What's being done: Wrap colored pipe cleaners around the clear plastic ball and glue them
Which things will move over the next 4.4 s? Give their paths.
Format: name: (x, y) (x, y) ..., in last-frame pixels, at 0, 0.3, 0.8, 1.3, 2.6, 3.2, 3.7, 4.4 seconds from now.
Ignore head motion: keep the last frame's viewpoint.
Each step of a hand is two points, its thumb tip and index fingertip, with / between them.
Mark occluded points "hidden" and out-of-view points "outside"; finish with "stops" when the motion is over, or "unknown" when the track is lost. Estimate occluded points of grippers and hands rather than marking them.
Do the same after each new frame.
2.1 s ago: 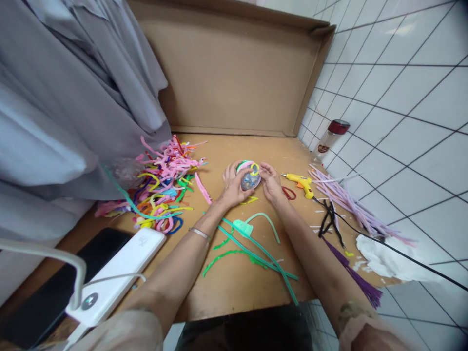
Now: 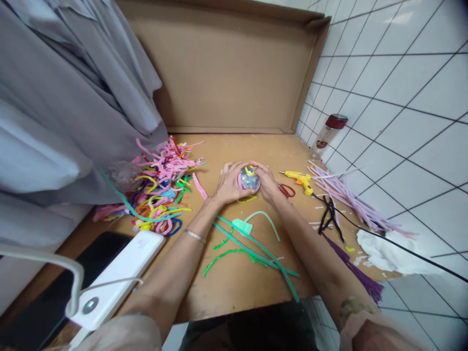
clear plastic ball wrapped with pipe cleaners: (248, 179) (248, 179) (248, 179) (247, 178) (237, 174) (241, 175) stops
left hand: (255, 192)/(250, 164) (254, 190)/(248, 167) (254, 191)/(249, 169) (252, 191)/(246, 165) (228, 174)/(228, 165) (241, 174)/(230, 169) (242, 174)/(232, 166) (237, 171)/(232, 166)
right hand: (250, 168)/(249, 164) (250, 168)/(248, 165) (253, 166)/(251, 166) (253, 168)/(252, 167) (238, 179)/(238, 172) (249, 177)/(249, 179) (256, 172)/(257, 173) (252, 171)/(256, 169)

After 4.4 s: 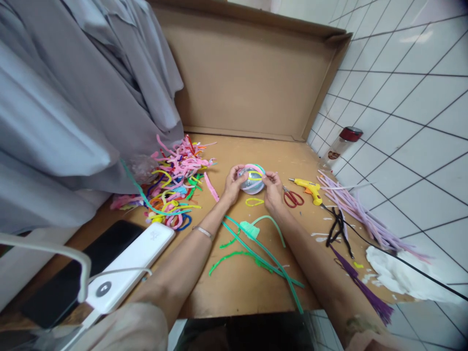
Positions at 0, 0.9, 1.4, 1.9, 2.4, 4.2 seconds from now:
right hand: (262, 176)/(266, 175) (263, 175)/(268, 176) (261, 175)/(269, 176) (268, 173)/(270, 174) (268, 175)/(266, 178) (272, 171)/(269, 178)

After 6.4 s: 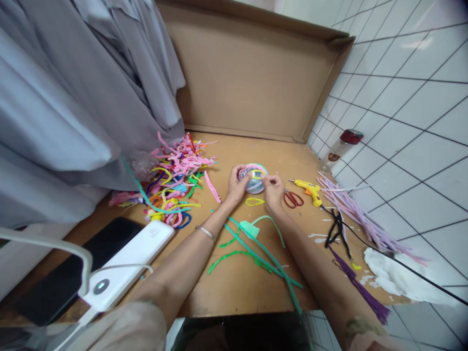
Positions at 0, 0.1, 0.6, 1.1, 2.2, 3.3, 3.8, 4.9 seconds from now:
left hand: (250, 174)/(246, 170) (251, 174)/(246, 170) (253, 175)/(248, 170) (251, 175)/(249, 170) (259, 182)/(250, 166) (254, 179)/(246, 165) (250, 176)/(240, 165) (251, 176)/(242, 166)
right hand: (262, 174)/(266, 181) (261, 174)/(264, 181) (259, 176)/(259, 172) (260, 177)/(258, 172) (265, 180)/(264, 178) (269, 177)/(266, 175) (268, 178)/(263, 173) (258, 180)/(255, 170)

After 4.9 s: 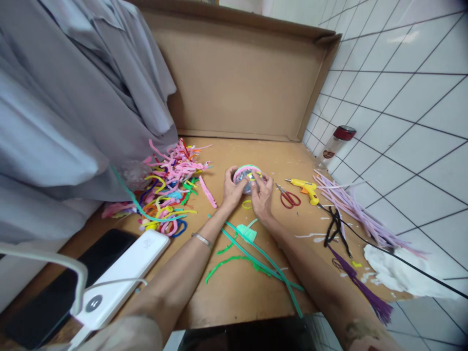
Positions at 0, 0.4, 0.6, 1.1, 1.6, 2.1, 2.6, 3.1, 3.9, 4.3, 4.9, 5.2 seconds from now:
left hand: (246, 179)/(237, 169) (249, 179)/(240, 171) (251, 185)/(243, 169) (261, 189)/(251, 170) (259, 190)/(254, 170) (259, 191)/(255, 169) (254, 187)/(253, 167) (255, 188)/(254, 168) (253, 187)/(255, 173) stops

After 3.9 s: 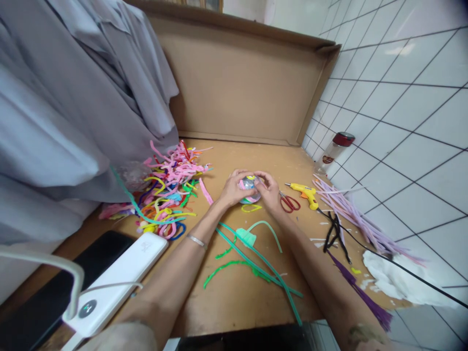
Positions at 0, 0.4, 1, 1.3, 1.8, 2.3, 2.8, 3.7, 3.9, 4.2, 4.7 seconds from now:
yellow hot glue gun: (306, 192) (306, 192) (306, 192) (306, 192) (303, 189) (303, 182) (276, 160) (272, 164) stops
right hand: (255, 180)/(253, 175) (255, 181)/(250, 181) (255, 182)/(251, 181) (255, 179)/(252, 181) (296, 186)/(306, 185) (300, 185)/(308, 187) (276, 169)/(282, 165) stops

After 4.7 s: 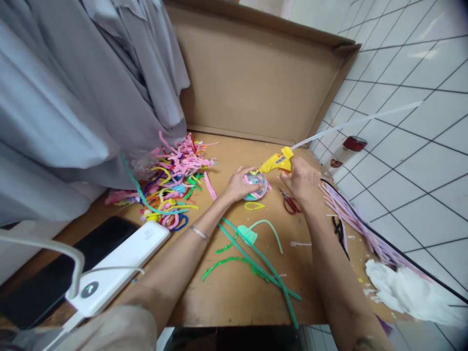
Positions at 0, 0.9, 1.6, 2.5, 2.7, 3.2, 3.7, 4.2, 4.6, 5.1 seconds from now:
yellow hot glue gun: (280, 161) (281, 161) (281, 160) (280, 161) (280, 160) (289, 163) (302, 173) (313, 182) (314, 189) (317, 197)
left hand: (260, 186)/(258, 170) (260, 186)/(258, 170) (260, 186)/(258, 170) (261, 186)/(259, 170) (261, 186)/(259, 170) (260, 186)/(258, 170) (258, 188)/(258, 171) (257, 188)/(257, 171) (256, 190)/(258, 173) (258, 199)/(271, 179)

